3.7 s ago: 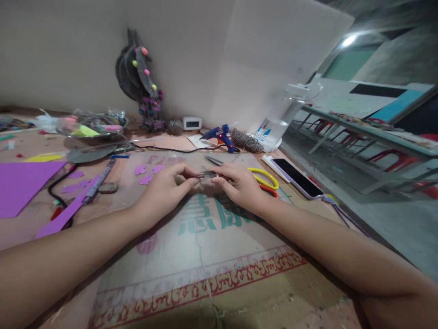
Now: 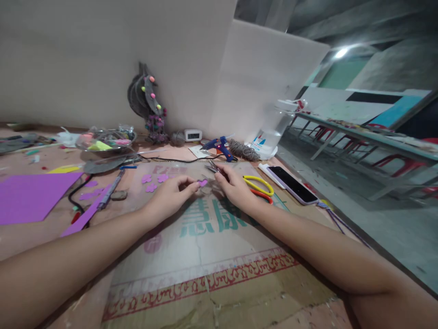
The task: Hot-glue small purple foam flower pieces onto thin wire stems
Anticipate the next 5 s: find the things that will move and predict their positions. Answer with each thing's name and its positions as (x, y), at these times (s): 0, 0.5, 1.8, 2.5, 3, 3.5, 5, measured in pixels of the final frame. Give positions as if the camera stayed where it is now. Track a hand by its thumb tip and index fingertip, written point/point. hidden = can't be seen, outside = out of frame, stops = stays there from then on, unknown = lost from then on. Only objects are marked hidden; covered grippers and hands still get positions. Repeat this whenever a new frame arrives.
pink thread snips: (215, 170) (204, 179) (206, 181) (202, 179) stops
left hand: (199, 183)/(199, 190) (201, 189)/(203, 196) (197, 182)/(198, 191) (197, 182)/(197, 179) (201, 187)/(208, 183) (200, 183)/(202, 181) (199, 181)/(198, 190)
right hand: (214, 175)/(211, 167) (211, 183)/(202, 172) (211, 176)/(210, 183) (209, 180)/(210, 185) (209, 184)/(207, 187) (209, 182)/(208, 185) (208, 180)/(208, 185)

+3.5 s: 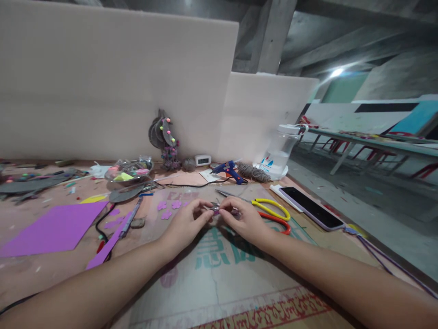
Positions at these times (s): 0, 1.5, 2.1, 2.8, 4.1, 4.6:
small purple foam flower piece: (216, 211) (215, 210) (215, 215) (206, 203) (208, 204) (213, 209)
pink thread snips: (216, 206) (215, 206) (215, 207) (215, 208) (212, 230) (212, 230)
thin wire stem: hidden hidden hidden hidden (220, 206) (231, 201)
left hand: (213, 211)/(214, 208) (211, 209)/(211, 218) (213, 214)/(215, 217) (206, 202)/(205, 211) (205, 203)/(204, 211) (209, 207)/(210, 215)
right hand: (221, 209)/(221, 213) (220, 208)/(220, 212) (216, 218)/(215, 211) (221, 208)/(220, 207) (223, 207)/(223, 202) (225, 205)/(224, 208)

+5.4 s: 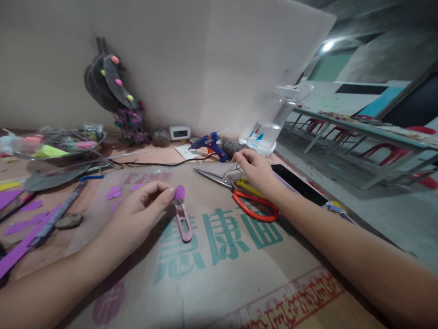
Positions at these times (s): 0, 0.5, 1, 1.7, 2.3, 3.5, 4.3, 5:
small purple foam flower piece: (180, 193) (185, 199) (189, 209) (184, 195) (183, 192) (178, 193) stops
blue hot glue gun: (209, 144) (209, 144) (209, 144) (209, 144) (212, 135) (227, 203) (224, 205) (224, 205)
thin wire stem: (231, 172) (219, 179) (200, 191) (205, 205) stops
left hand: (177, 190)/(177, 199) (180, 194)/(182, 208) (187, 204)/(185, 217) (178, 190)/(175, 204) (177, 191)/(178, 201) (171, 192)/(169, 202) stops
right hand: (236, 154)/(234, 162) (216, 173)/(209, 170) (215, 177)/(204, 172) (227, 154)/(227, 148) (214, 149)/(218, 144) (218, 211)/(229, 209) (216, 211)/(231, 210) (214, 210)/(231, 209)

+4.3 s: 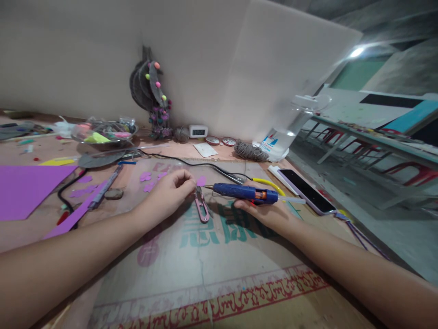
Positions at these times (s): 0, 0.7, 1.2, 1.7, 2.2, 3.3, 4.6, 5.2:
blue hot glue gun: (244, 193) (245, 193) (245, 192) (245, 191) (244, 191) (221, 141) (225, 143) (225, 143)
thin wire stem: (223, 195) (223, 195) (223, 195) (223, 195) (223, 195) (223, 195) (206, 218) (210, 219)
right hand: (232, 200)/(245, 201) (232, 200)/(245, 201) (232, 199)/(246, 200) (232, 198)/(246, 199) (232, 197)/(246, 200) (220, 146)/(224, 148) (215, 206)/(208, 210) (226, 203)/(211, 204)

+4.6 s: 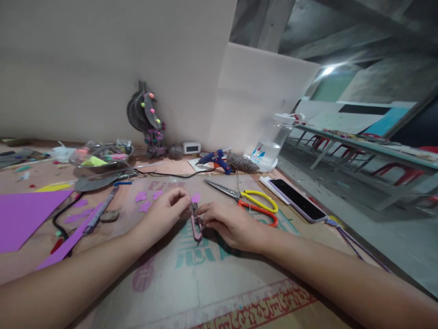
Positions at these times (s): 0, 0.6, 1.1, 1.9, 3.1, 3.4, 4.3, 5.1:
small purple foam flower piece: (196, 198) (196, 199) (196, 200) (201, 205) (204, 212) (204, 211) (203, 208) (202, 206)
thin wire stem: (201, 234) (204, 235) (208, 237) (208, 214) (208, 215) hidden hidden (210, 206)
left hand: (192, 198)/(188, 207) (192, 199)/(189, 207) (192, 199)/(189, 207) (199, 202)/(196, 210) (199, 208)/(203, 210) (200, 207)/(205, 207) (202, 211)/(204, 205) (203, 206)/(205, 202)
right hand: (207, 222)/(202, 227) (218, 218)/(204, 220) (212, 223)/(202, 229) (212, 212)/(216, 214) (212, 210)/(211, 212) (211, 210)/(211, 213) (210, 210)/(211, 211) (215, 200)/(216, 186)

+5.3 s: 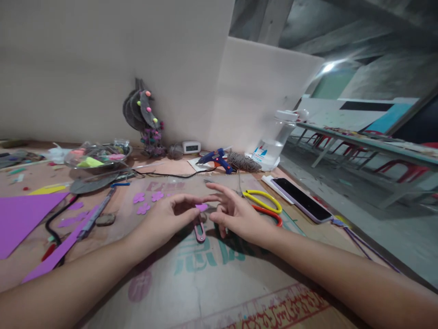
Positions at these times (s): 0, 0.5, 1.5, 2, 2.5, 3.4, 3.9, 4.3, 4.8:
thin wire stem: (209, 209) (209, 211) hidden hidden (195, 204) hidden hidden (209, 203) (208, 203)
left hand: (203, 210)/(207, 203) (202, 211)/(206, 206) (205, 214)/(203, 219) (201, 214)/(201, 224) (198, 216)/(198, 224) (201, 212)/(200, 223) (198, 205)/(198, 215) (198, 206)/(197, 217) (197, 207)/(197, 218)
right hand: (209, 216)/(206, 186) (209, 208)/(209, 201) (210, 206)/(212, 212) (210, 208)/(210, 214) (211, 209)/(212, 213) (211, 207)/(210, 212) (207, 213)/(205, 218) (203, 216)/(206, 217) (204, 215)/(206, 218)

